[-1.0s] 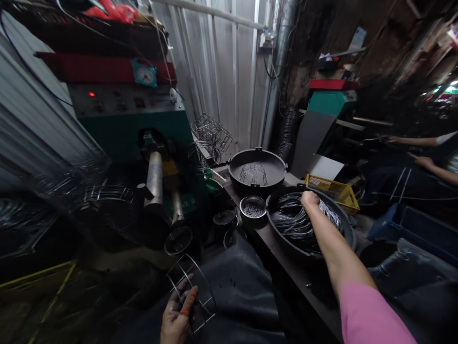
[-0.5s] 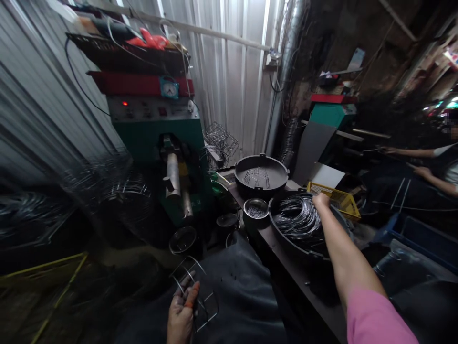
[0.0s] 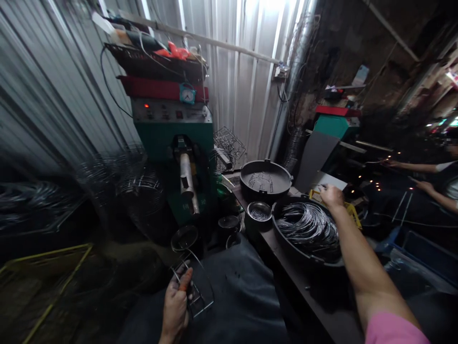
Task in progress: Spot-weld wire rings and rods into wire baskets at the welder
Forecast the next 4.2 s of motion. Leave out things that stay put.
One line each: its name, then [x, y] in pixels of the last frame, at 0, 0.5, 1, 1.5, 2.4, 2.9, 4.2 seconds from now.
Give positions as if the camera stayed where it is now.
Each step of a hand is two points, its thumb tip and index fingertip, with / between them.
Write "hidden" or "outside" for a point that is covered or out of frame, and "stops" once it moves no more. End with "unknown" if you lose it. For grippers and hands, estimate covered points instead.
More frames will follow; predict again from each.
wire basket frame: [192, 285] [180, 260] [173, 262] [173, 264] [178, 241] [181, 233] [178, 228]
curved wire loop: [317, 192] [221, 229] [207, 255] [200, 257] [203, 238] [204, 230] [200, 226]
left hand: [192, 270]/[189, 263] [157, 248]/[181, 240] [182, 249]/[181, 246] [183, 261]/[183, 255] [187, 236]/[184, 234] [187, 227]/[185, 225] [187, 221]/[185, 220]
right hand: [319, 188]/[320, 188] [239, 218]/[236, 216] [213, 243]/[212, 246] [209, 239]/[210, 239] [210, 220]/[209, 222] [209, 214]/[207, 215] [207, 208]/[206, 210]

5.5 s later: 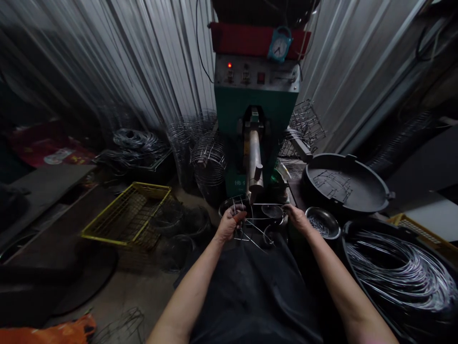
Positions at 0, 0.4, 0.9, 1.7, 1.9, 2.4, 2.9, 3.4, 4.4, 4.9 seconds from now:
wire basket frame: [240, 219] [240, 219] [240, 219] [242, 220] [242, 220] [242, 218] [242, 216] [242, 217] [225, 299] [246, 277]
curved wire loop: [266, 220] [266, 220] [268, 225] [268, 214] [267, 213] [267, 211] [267, 209] [267, 209] [254, 251] [268, 224]
left hand: [246, 212]/[243, 207] [246, 211]/[244, 208] [246, 211]/[244, 207] [245, 207]/[244, 205] [245, 206]/[243, 204] [244, 204]/[243, 202] [245, 200]/[244, 199] [246, 200]/[244, 200] [200, 259]/[202, 259] [217, 250]/[236, 256]
right hand: [288, 210]/[282, 208] [287, 211]/[282, 209] [257, 225]/[252, 222] [272, 210]/[269, 209] [272, 209]/[269, 209] [270, 207]/[267, 207] [271, 205]/[268, 205] [271, 206]/[269, 204] [313, 294]/[300, 291] unknown

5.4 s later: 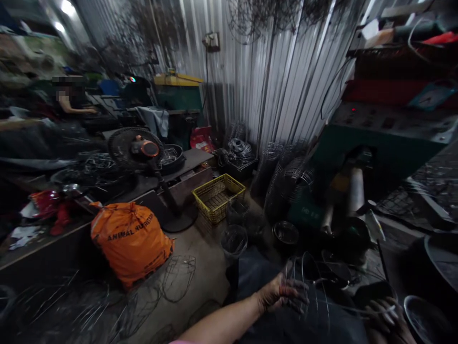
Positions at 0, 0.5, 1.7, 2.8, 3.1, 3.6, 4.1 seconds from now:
wire basket frame: [309, 296] [310, 284] [313, 285] [325, 251] [326, 247] [326, 245] [322, 244]
curved wire loop: [343, 298] [340, 275] [344, 283] [350, 249] [350, 246] [350, 242] [346, 241]
left hand: [296, 293]/[297, 266] [308, 295]/[299, 272] [323, 293]/[317, 284] [334, 254]/[325, 251] [334, 251]/[326, 249] [333, 247]/[325, 244] [333, 247]/[324, 244]
right hand: [386, 300]/[394, 306] [354, 280]/[351, 278] [349, 276]/[347, 279] [355, 242]/[356, 248] [354, 239]/[356, 244] [351, 234]/[355, 240] [351, 235]/[353, 240]

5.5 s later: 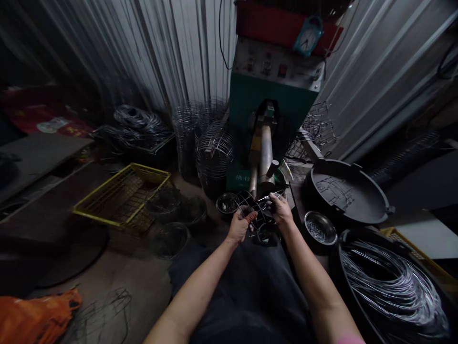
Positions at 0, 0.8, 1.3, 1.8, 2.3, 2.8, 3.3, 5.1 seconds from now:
wire basket frame: [250, 214] [250, 214] [252, 213] [251, 214] [250, 211] [250, 211] [247, 222] [258, 339]
curved wire loop: [268, 202] [266, 203] [272, 199] [268, 197] [266, 197] [267, 197] [265, 208] [279, 275]
left hand: [257, 212]/[252, 211] [256, 211]/[251, 211] [256, 211]/[252, 208] [252, 207]/[248, 205] [251, 201]/[247, 202] [252, 201]/[248, 201] [244, 215]/[241, 215] [261, 229]/[254, 230]
right hand: [270, 194]/[273, 197] [269, 194]/[271, 198] [274, 198]/[272, 195] [266, 192]/[267, 194] [264, 189]/[266, 191] [266, 189]/[265, 191] [264, 203]/[262, 199] [323, 331]/[304, 302]

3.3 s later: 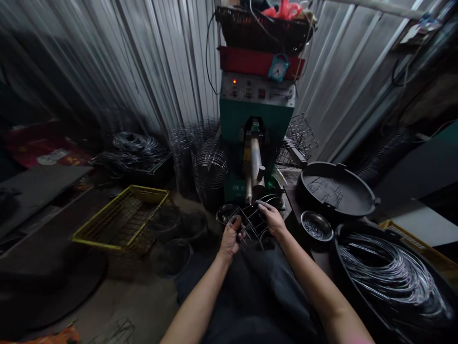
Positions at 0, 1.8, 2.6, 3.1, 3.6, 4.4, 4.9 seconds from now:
wire basket frame: [245, 226] [264, 325] [240, 331] [239, 317] [244, 314] [243, 310] [249, 286]
curved wire loop: [260, 210] [276, 265] [250, 233] [245, 227] [247, 225] [248, 222] [251, 209]
left hand: [241, 218]/[240, 219] [257, 228]/[252, 230] [236, 239]/[237, 229] [233, 230]/[235, 226] [238, 228]/[240, 223] [239, 225]/[242, 223] [240, 214]/[246, 211]
right hand: [258, 205]/[257, 203] [312, 298]/[297, 280] [269, 242]/[266, 247] [260, 232]/[259, 235] [261, 229]/[258, 232] [259, 225]/[255, 225] [261, 213]/[258, 213]

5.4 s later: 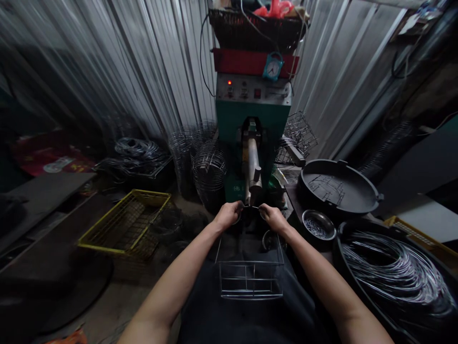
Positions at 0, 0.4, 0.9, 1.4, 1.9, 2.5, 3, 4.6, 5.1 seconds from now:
wire basket frame: [250, 279] [250, 277] [253, 274] [253, 272] [252, 269] [247, 292] [244, 273] [231, 283] [233, 277]
curved wire loop: [250, 207] [251, 206] [251, 206] [251, 206] [251, 207] [250, 218] [264, 205] [252, 250] [256, 245]
left hand: [241, 212]/[245, 210] [242, 211]/[245, 211] [242, 209]/[245, 209] [242, 208]/[244, 209] [242, 208]/[244, 207] [220, 234]/[220, 234] [217, 270]/[228, 273] [230, 285]/[225, 278] unknown
right hand: [260, 210]/[257, 212] [260, 210]/[257, 211] [260, 211]/[258, 212] [260, 209]/[261, 213] [261, 207]/[265, 215] [272, 226]/[272, 233] [286, 224]/[279, 228] unknown

